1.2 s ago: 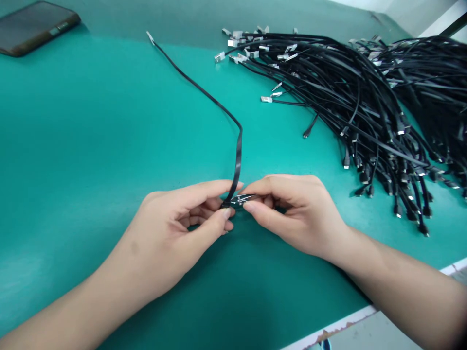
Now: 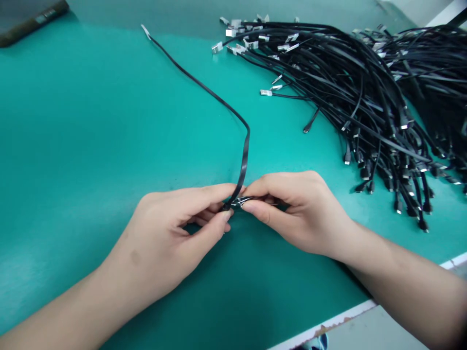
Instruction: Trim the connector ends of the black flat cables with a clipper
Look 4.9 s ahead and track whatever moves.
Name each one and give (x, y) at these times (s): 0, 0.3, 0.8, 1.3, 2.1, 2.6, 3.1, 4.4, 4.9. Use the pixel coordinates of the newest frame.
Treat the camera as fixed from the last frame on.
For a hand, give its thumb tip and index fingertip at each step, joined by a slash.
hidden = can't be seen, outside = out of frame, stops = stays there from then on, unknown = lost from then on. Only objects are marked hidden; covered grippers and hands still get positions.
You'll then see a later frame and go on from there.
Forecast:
metal nail clipper: (246, 200) (264, 175) (264, 186) (246, 197) (244, 201) (244, 201) (253, 182) (248, 194) (240, 197)
black flat cable: (226, 104) (225, 89) (232, 92) (229, 104) (222, 98) (220, 97) (225, 90) (140, 118) (144, 114)
left hand: (229, 214)/(251, 193) (233, 211)/(235, 186) (233, 201)/(228, 200) (231, 204)/(223, 201) (232, 204)/(226, 203) (232, 205)/(224, 204) (231, 205)/(225, 200) (236, 204)/(218, 202) (234, 203)/(226, 176)
right hand: (242, 204)/(247, 213) (257, 180)/(255, 185) (267, 183)/(257, 192) (246, 205)/(237, 202) (244, 207)/(235, 207) (243, 208)/(238, 212) (249, 178)/(249, 188) (243, 206)/(243, 190) (236, 202)/(241, 199)

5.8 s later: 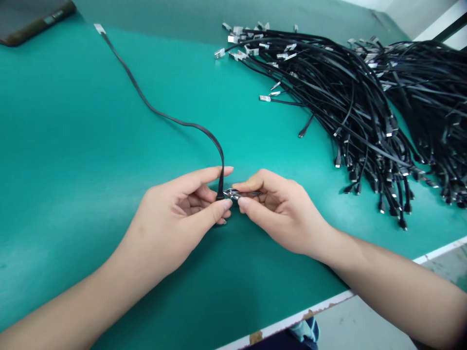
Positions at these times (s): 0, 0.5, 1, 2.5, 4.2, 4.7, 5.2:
metal nail clipper: (239, 194) (239, 195) (243, 186) hidden (243, 185) (265, 166) (258, 173)
black flat cable: hidden hidden hidden hidden hidden outside (230, 78)
left hand: (233, 202)/(231, 172) (233, 203)/(231, 171) (234, 199)/(225, 172) (291, 156)/(273, 138) unknown
right hand: (236, 199)/(234, 197) (234, 198)/(236, 197) (239, 188)/(241, 185) unknown

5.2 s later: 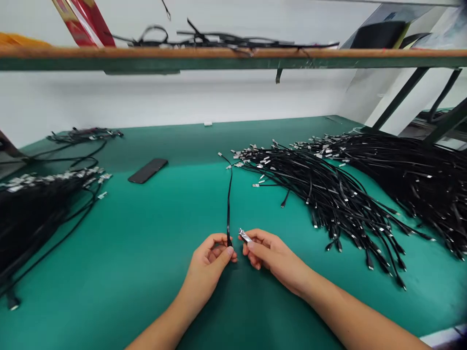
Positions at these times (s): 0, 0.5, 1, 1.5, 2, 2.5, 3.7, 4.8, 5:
metal nail clipper: (245, 236) (245, 241) (243, 242) (243, 243) (244, 245) (244, 245) (246, 244) (244, 249) (244, 250)
black flat cable: (229, 193) (228, 198) (229, 200) (229, 200) (230, 201) (230, 201) (227, 201) stops
left hand: (237, 246)/(230, 242) (236, 246)/(232, 236) (237, 245)/(231, 236) (236, 246)/(231, 238) (238, 248)/(233, 241) (240, 249)/(237, 242) (239, 249)/(230, 249) (239, 255)/(229, 254) (239, 254)/(229, 255)
right hand: (244, 243)/(240, 243) (243, 248)/(237, 244) (243, 249)/(235, 246) (243, 249)/(235, 246) (243, 249)/(237, 250) (245, 248)/(239, 250) (244, 251)/(242, 249) (239, 254)/(241, 256) (240, 254)/(242, 258)

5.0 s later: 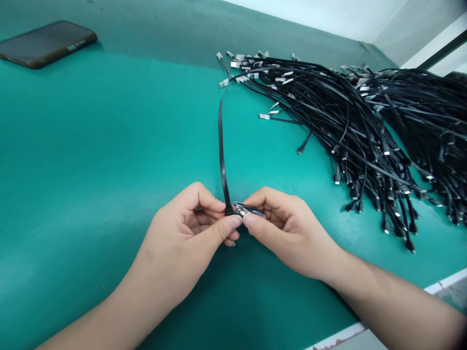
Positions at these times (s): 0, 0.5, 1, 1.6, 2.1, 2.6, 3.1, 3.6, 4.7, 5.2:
metal nail clipper: (247, 210) (247, 212) (247, 215) (247, 214) (249, 205) (246, 210) (247, 211) (247, 213) (263, 197) (252, 207)
black flat cable: (220, 125) (223, 126) (225, 128) (226, 127) (226, 123) (228, 124) (229, 126) (228, 126) (235, 123) (245, 123)
left hand: (239, 217)/(220, 219) (237, 217)/(219, 222) (239, 219)/(220, 227) (239, 219)/(221, 225) (239, 214)/(219, 216) (242, 216)/(222, 216) (239, 220)/(222, 222) (240, 221)/(224, 224) (229, 210)/(227, 210) (224, 210)/(231, 212)
right hand: (239, 216)/(242, 222) (240, 217)/(246, 225) (236, 221)/(248, 228) (237, 218)/(246, 228) (241, 208)/(250, 217) (236, 213)/(242, 221) (236, 216)/(243, 225) (238, 218)/(248, 228) (256, 199)/(258, 199) (252, 217)/(248, 208)

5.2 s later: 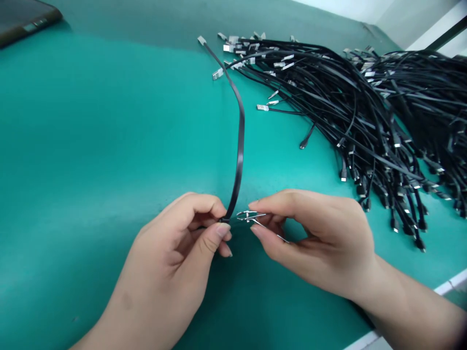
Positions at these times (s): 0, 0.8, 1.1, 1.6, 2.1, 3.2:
metal nail clipper: (253, 217) (250, 225) (248, 228) (245, 228) (244, 228) (262, 207)
right hand: (253, 228)/(249, 219) (250, 236)/(246, 236) (251, 238)/(244, 236) (255, 232)/(252, 249) (254, 230)/(255, 249) (265, 214)/(260, 220)

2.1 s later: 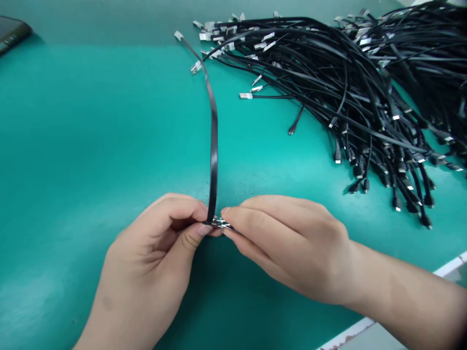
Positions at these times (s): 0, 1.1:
metal nail clipper: (225, 225) (242, 202)
right hand: (234, 226)/(239, 244) (245, 209)/(240, 216)

